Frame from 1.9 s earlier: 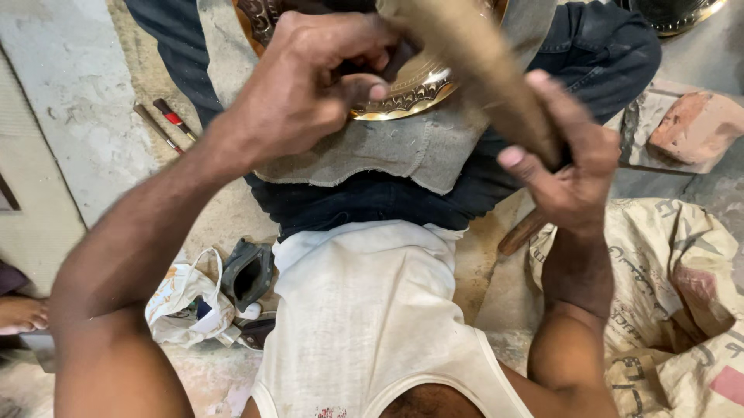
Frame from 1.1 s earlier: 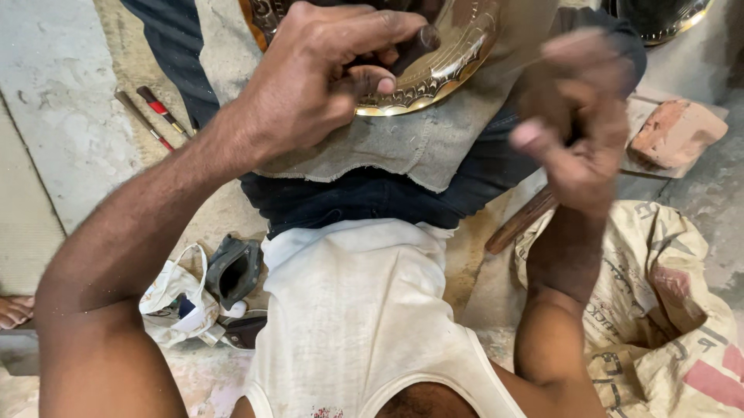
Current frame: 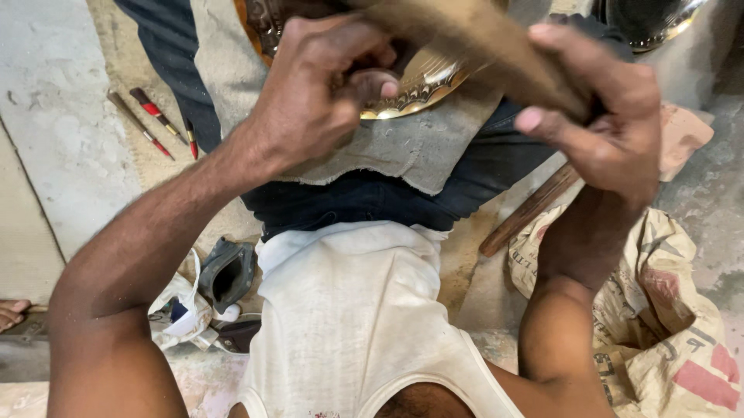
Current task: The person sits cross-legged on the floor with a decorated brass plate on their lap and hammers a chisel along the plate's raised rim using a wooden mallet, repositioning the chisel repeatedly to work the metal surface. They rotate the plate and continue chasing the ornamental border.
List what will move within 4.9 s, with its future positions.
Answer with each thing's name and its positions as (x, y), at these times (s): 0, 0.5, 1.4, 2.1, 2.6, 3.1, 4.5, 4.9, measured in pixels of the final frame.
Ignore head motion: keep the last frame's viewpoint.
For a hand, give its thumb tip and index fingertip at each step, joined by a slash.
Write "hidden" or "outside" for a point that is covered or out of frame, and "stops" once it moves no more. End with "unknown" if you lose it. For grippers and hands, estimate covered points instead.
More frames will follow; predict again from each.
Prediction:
thick wooden mallet stick: (482, 46) (447, 75) (352, 169) (208, 194) (151, 232) (158, 218) (40, 250) (66, 256)
short dark metal punch: (401, 58) (330, 69) (285, 186) (95, 216) (18, 236) (11, 230) outside outside
ornate brass plate with orange rim: (374, 26) (290, 50) (251, 152) (51, 197) outside outside outside outside
left hand: (396, 77)/(412, 21) (321, 96)/(329, 59) (275, 197)/(284, 172) (104, 228)/(80, 200) (29, 254)/(7, 226) (31, 246)/outside outside outside
right hand: (554, 107)/(659, 26) (469, 145)/(490, 63) (393, 239)/(410, 189) (256, 249)/(249, 209) (175, 279)/(148, 239) (184, 267)/(170, 224) (92, 309)/(76, 269) (116, 311)/(99, 272)

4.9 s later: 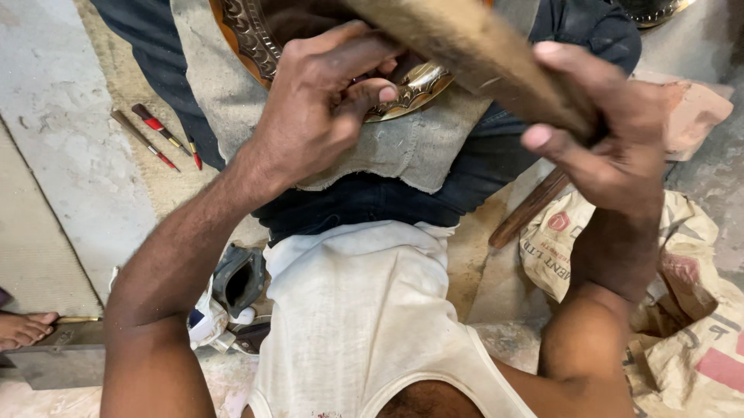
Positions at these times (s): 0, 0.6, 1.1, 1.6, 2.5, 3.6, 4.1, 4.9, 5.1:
thick wooden mallet stick: (482, 58) (546, 101) (426, 62) (439, 71) (447, 106) (424, 135) (437, 146) (380, 175) (385, 190)
short dark metal punch: (405, 66) (413, 100) (349, 93) (279, 77) (301, 105) (280, 149) (310, 163) (293, 200) (299, 199)
ornate brass plate with orange rim: (346, 26) (357, 79) (291, 63) (217, 52) (237, 76) (283, 135) (277, 144) (267, 184) (270, 188)
left hand: (399, 86)/(413, 34) (415, 131)/(414, 82) (358, 118)/(347, 68) (286, 111)/(272, 71) (298, 129)/(297, 94) (280, 177)/(281, 147) (297, 184)/(307, 153) (288, 211)/(294, 175) (288, 216)/(293, 183)
right hand: (538, 126)/(580, 46) (550, 165)/(602, 94) (495, 131)/(521, 79) (464, 110)/(504, 32) (446, 150)/(462, 64) (397, 192)/(431, 157) (422, 201)/(459, 149) (416, 211)/(443, 173) (404, 230)/(438, 187)

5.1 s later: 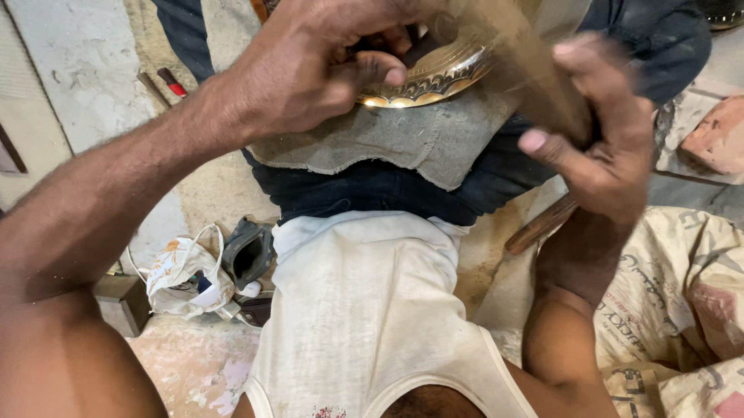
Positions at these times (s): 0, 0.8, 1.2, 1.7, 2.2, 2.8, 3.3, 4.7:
thick wooden mallet stick: (529, 64) (499, 76) (672, 62) (613, 58) (553, 40) outside outside (658, 76)
short dark metal punch: (428, 41) (444, 48) (452, 51) (477, 54) (485, 45) outside outside (603, 86)
ornate brass plate with orange rim: (393, 17) (413, 31) (428, 19) (453, 15) outside outside outside (578, 49)
left hand: (403, 73)/(430, 8) (411, 88)/(438, 50) (416, 64)/(457, 32) (433, 61)/(483, 29) (439, 47)/(502, 5) (481, 9)/outside (559, 15)/outside (560, 91)/(624, 55)
right hand: (540, 126)/(619, 53) (514, 172)/(567, 108) (546, 145)/(598, 88) (581, 142)/(675, 81) (587, 137)/(654, 67) (631, 127)/(725, 56) (707, 91)/outside (683, 154)/outside

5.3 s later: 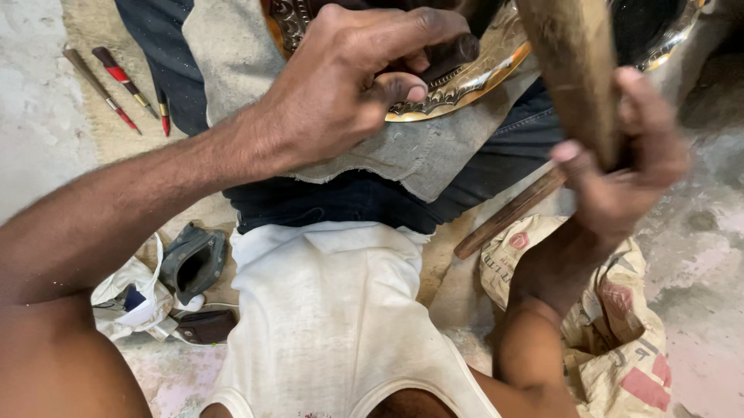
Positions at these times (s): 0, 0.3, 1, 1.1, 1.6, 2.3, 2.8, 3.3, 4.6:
thick wooden mallet stick: (572, 64) (573, 65) (553, 92) (618, 96) (528, 103) (553, 115) (538, 132) (566, 146) hidden
short dark metal punch: (449, 57) (467, 64) (476, 100) (475, 100) (451, 116) (445, 129) (442, 143) (433, 150) outside
ornate brass plate with orange rim: (405, 23) (416, 30) (424, 57) (426, 59) (413, 64) (401, 79) (401, 88) (397, 91) (403, 19)
left hand: (423, 80)/(458, 34) (433, 83)/(474, 36) (444, 105)/(472, 74) (446, 112)/(471, 78) (432, 118)/(460, 87) (424, 132)/(458, 103) (421, 143)/(450, 116) (410, 146)/(443, 120) (52, 96)/(41, 74)
right hand: (567, 149)/(618, 92) (577, 128)/(625, 60) (570, 159)/(614, 104) (579, 164)/(630, 108) (547, 184)/(584, 131) (562, 175)/(605, 122) (545, 193)/(583, 147) (533, 198)/(583, 157) (499, 150)/(505, 142)

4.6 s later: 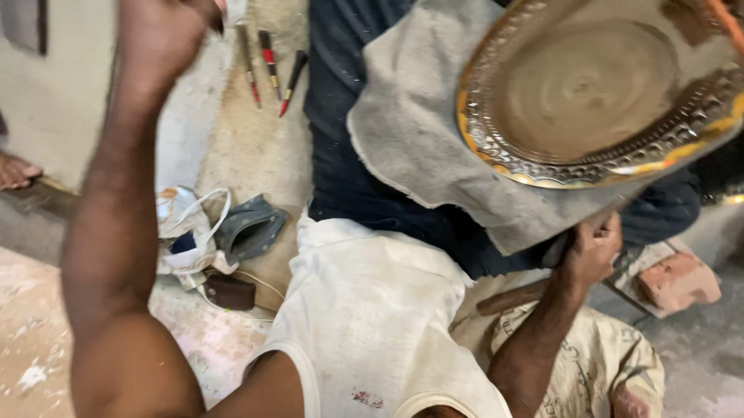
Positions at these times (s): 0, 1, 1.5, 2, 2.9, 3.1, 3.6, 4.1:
thick wooden mallet stick: hidden hidden hidden (730, 148) outside outside (671, 289) (738, 313)
short dark metal punch: (217, 20) outside outside outside outside outside outside hidden
long brown chisel with red tip: (248, 64) (285, 41) outside outside (666, 196) (646, 212) (633, 215) (625, 215)
ornate brass plate with orange rim: (593, 84) (593, 84) (593, 84) (593, 84) (616, 35) (607, 47) (592, 66) (582, 78)
left hand: (225, 18)/outside (323, 60)/(308, 47) outside outside (629, 174)/(714, 210) (613, 171)/(665, 208) (595, 181)/(648, 206) (577, 181)/(630, 200)
right hand: (590, 211)/(597, 206) (688, 166)/outside (582, 161)/(624, 139) (604, 180)/(647, 175) (675, 262)/(693, 290) (686, 279)/(722, 298) (663, 272)/(676, 288) (636, 269)/(650, 286)

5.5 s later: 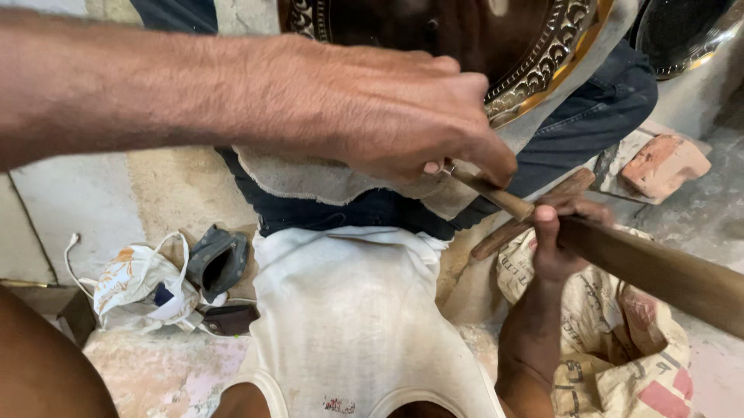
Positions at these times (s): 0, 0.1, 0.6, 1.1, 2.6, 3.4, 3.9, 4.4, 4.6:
thick wooden mallet stick: (663, 273) (552, 223) (650, 244) (579, 183) (686, 104) outside (687, 235) (717, 267) (719, 279)
long brown chisel with red tip: (482, 188) (479, 193) (488, 185) (490, 152) hidden (535, 155) (529, 178) stops
ornate brass plate with orange rim: (439, 23) (441, 26) (447, 21) (451, 10) (454, 24) outside (442, 17) (444, 26) (443, 31)
left hand: (442, 166)/(488, 175) (443, 167)/(484, 178) (446, 151)/(498, 167) (436, 129)/(482, 136) (427, 61)/(470, 47) (491, 143)/(544, 140) (484, 167)/(527, 165) (494, 168)/(536, 175) (488, 161)/(529, 170)
right hand: (532, 207)/(553, 202) (528, 206)/(545, 201) (525, 212)/(541, 205) (510, 196)/(526, 185) (542, 145)/(576, 150) (608, 169)/(682, 155) (614, 214)/(681, 213) (618, 226)/(669, 221) (642, 250)/(714, 243)

